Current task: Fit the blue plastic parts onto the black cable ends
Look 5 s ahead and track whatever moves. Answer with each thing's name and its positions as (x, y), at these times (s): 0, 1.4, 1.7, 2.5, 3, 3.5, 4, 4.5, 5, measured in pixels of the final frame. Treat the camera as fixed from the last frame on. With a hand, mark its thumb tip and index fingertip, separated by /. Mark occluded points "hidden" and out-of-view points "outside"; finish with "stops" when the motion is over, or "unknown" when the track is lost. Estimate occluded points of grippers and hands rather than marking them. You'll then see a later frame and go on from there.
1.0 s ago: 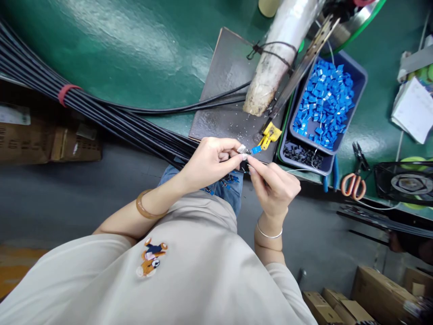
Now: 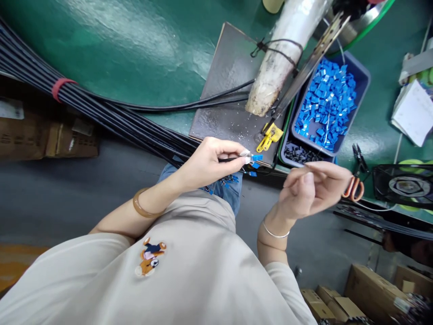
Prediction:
black cable: (227, 159) (233, 144) (234, 142) (234, 139) (237, 142) (237, 137) (237, 140) (235, 138) (237, 134)
blue plastic part: (257, 158) (261, 140) (263, 138) (263, 138) (263, 142) (265, 136) (263, 140) (263, 139) (265, 136)
left hand: (249, 162)/(246, 166) (254, 144)/(251, 147) (255, 142)/(251, 145) (256, 144)/(252, 147) (257, 146)/(251, 153) (257, 139)/(254, 147) (260, 144)/(252, 149) (262, 143)/(254, 150) (264, 138)/(254, 146)
right hand: (302, 172)/(303, 165) (265, 152)/(269, 153) (266, 150)/(269, 151) (268, 150)/(269, 150) (271, 156)/(276, 151) (266, 149)/(266, 151) (263, 154)/(265, 157) (263, 152)/(264, 155) (265, 147)/(266, 150)

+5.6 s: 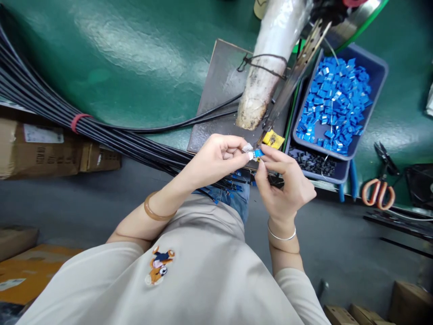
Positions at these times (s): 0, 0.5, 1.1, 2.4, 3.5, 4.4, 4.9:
black cable: (231, 153) (231, 168) (227, 162) (231, 156) hidden hidden hidden
black cable: (216, 116) (216, 116) (216, 116) (216, 116) (228, 196) (228, 167) (225, 164)
blue plastic part: (258, 153) (259, 165) (257, 160) (260, 160) hidden hidden hidden
left hand: (255, 159)/(247, 163) (246, 170)/(247, 173) (249, 162)/(248, 167) (254, 164)/(250, 166) (249, 210)/(253, 203) (252, 171)/(246, 177) (249, 167)/(243, 172)
right hand: (262, 165)/(262, 167) (255, 172)/(254, 171) (268, 171)/(273, 168) (265, 165)/(267, 168) (312, 211)/(299, 194) (254, 166)/(254, 168) (257, 170)/(257, 163)

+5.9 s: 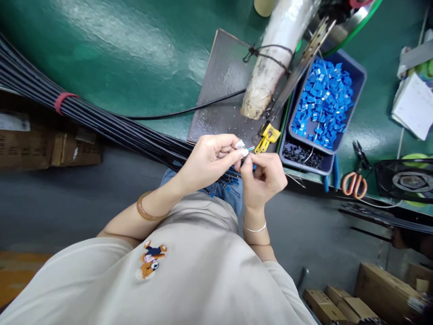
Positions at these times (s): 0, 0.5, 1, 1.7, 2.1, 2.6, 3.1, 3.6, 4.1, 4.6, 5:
black cable: (226, 153) (227, 156) (230, 158) (232, 161) (227, 156) (227, 161) (234, 160) (227, 151) (231, 152) (228, 150) (230, 156)
small black plastic part: hidden hidden hidden hidden hidden hidden hidden (320, 161) (254, 154) stops
left hand: (247, 152)/(240, 162) (251, 161)/(243, 163) (252, 162)/(245, 165) (249, 160)/(244, 165) (249, 160)/(243, 163) (243, 162)/(240, 162) (252, 167)/(250, 171) (249, 154)/(246, 158) (252, 154)/(244, 159) (253, 154)/(249, 157) (250, 160)/(247, 161)
right hand: (248, 157)/(246, 160) (255, 158)/(254, 159) (256, 159)/(254, 160) (255, 158)/(252, 159) (261, 155)/(256, 156) (322, 168)/(313, 172) (298, 149)/(296, 148) (326, 157)/(324, 163) (257, 155)/(256, 153) stops

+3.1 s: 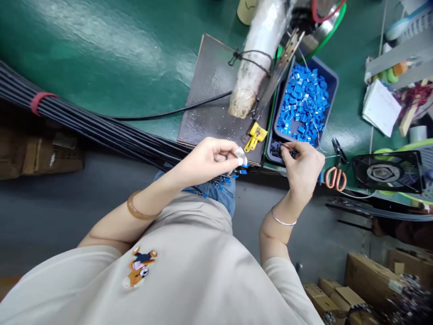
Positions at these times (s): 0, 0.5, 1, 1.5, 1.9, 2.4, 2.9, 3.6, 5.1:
black cable: (224, 157) (218, 148) (220, 149) (218, 149) (220, 155) (220, 157) (225, 169) (214, 144) (222, 148)
small black plastic part: hidden (302, 156) (243, 152) (244, 149) (241, 150) hidden hidden hidden hidden
left hand: (242, 164)/(240, 168) (238, 152)/(235, 156) (241, 152)/(234, 157) (241, 152)/(239, 155) (239, 157)/(237, 159) (243, 165)/(240, 163) (247, 174)/(244, 173) (238, 145)/(231, 146) (235, 155)/(237, 155)
right hand: (284, 147)/(282, 146) (307, 152)/(306, 158) (246, 152)/(245, 151) (246, 150)/(245, 149) (246, 152)/(244, 151) (288, 166)/(282, 164) (305, 132)/(306, 133) (302, 127)/(307, 128) (245, 155)/(244, 153)

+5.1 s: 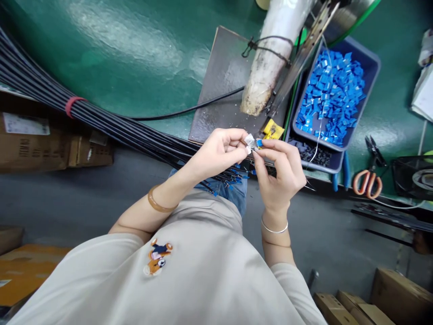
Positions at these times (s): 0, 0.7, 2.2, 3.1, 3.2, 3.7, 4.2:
black cable: (232, 147) (229, 144) (236, 136) stops
blue plastic part: (259, 143) (273, 147) (259, 136) (261, 135) stops
left hand: (246, 155)/(248, 156) (250, 152)/(245, 153) (256, 142)/(250, 145) stops
right hand: (257, 156)/(256, 153) (273, 156)/(276, 156) (263, 150)/(262, 154) (263, 148)/(262, 153) (264, 147)/(262, 152) (264, 147)/(262, 151) (265, 146)/(260, 148)

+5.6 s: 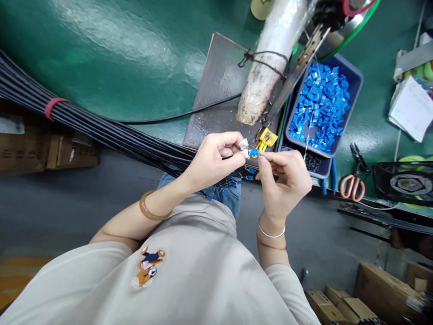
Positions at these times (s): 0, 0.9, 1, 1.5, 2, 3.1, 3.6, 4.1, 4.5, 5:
blue plastic part: (254, 153) (256, 149) (257, 146) (259, 144) (256, 151) (251, 158) (256, 152) (256, 153) (258, 149) (258, 148)
left hand: (247, 157)/(242, 159) (246, 154)/(244, 156) (245, 153)/(244, 155) (246, 151)/(246, 153) (247, 155)/(246, 158) (247, 161)/(242, 159) (249, 155)/(244, 155) (249, 156)/(247, 156) (251, 153)/(249, 154) (249, 149)/(247, 152)
right hand: (261, 159)/(260, 154) (269, 161)/(276, 157) (260, 160)/(263, 159) (260, 159)/(260, 162) (259, 158)/(257, 158) (256, 164)/(254, 165) (259, 161)/(260, 165) (260, 162)/(261, 165) (262, 159)/(261, 162) (261, 158)/(260, 159)

